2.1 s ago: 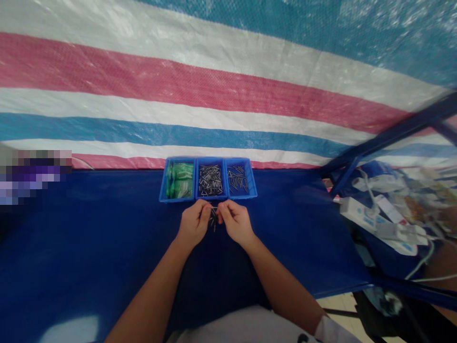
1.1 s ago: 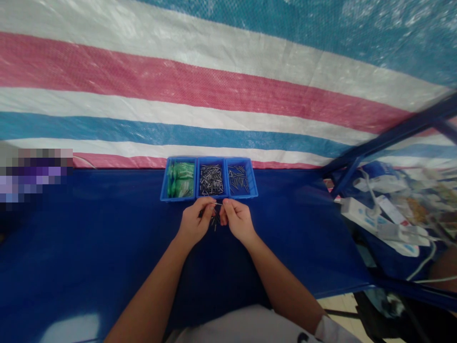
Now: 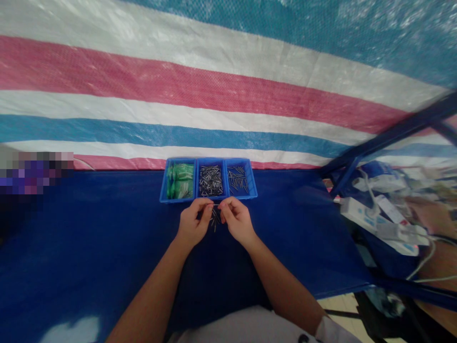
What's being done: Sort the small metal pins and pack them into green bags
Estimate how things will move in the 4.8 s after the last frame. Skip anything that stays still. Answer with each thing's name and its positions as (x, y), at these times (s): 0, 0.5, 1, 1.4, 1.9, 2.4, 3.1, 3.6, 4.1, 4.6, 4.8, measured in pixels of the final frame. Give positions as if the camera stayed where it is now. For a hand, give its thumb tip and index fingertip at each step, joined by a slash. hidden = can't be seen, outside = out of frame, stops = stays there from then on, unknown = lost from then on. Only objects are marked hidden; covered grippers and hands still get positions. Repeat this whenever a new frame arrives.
small metal pin: hidden hidden hidden hidden hidden hidden hidden hidden (219, 216) (219, 206) (216, 204)
left hand: (210, 207)/(212, 204) (208, 207)/(209, 201) (208, 205)/(210, 210) (209, 205)/(210, 202) (208, 205)/(206, 218) (206, 204)/(208, 215) (202, 202)/(206, 213) (201, 201)/(205, 213) (202, 202)/(205, 213) (216, 211)/(218, 209) (213, 209)/(216, 206)
right hand: (221, 202)/(220, 210) (219, 205)/(217, 203) (218, 205)/(216, 204) (219, 204)/(216, 203) (219, 204)/(217, 207) (219, 202)/(219, 215) (216, 209)/(218, 214) (220, 222)/(222, 217) (223, 218)/(223, 219) (219, 210)/(219, 207) (218, 208)/(217, 204)

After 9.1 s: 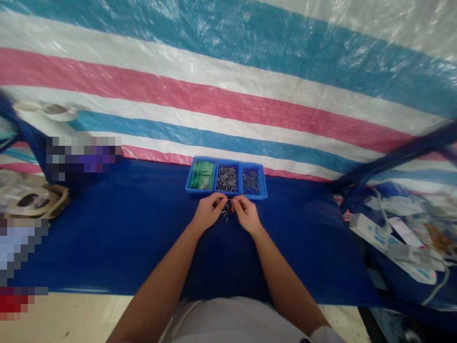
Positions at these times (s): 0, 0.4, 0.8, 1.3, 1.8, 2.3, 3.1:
left hand: (225, 200)/(226, 200) (224, 198)/(224, 204) (226, 199)/(225, 203) (228, 200)/(228, 202) (229, 203)/(230, 201) (227, 200)/(228, 206) (225, 199)/(221, 214)

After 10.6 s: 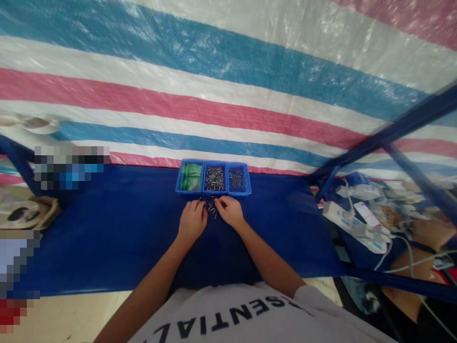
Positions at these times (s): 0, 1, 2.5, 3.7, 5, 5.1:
left hand: (204, 207)/(206, 202) (205, 206)/(207, 200) (200, 213)/(197, 199) (196, 206)/(194, 204) (207, 202)/(209, 202) (207, 202)/(208, 202)

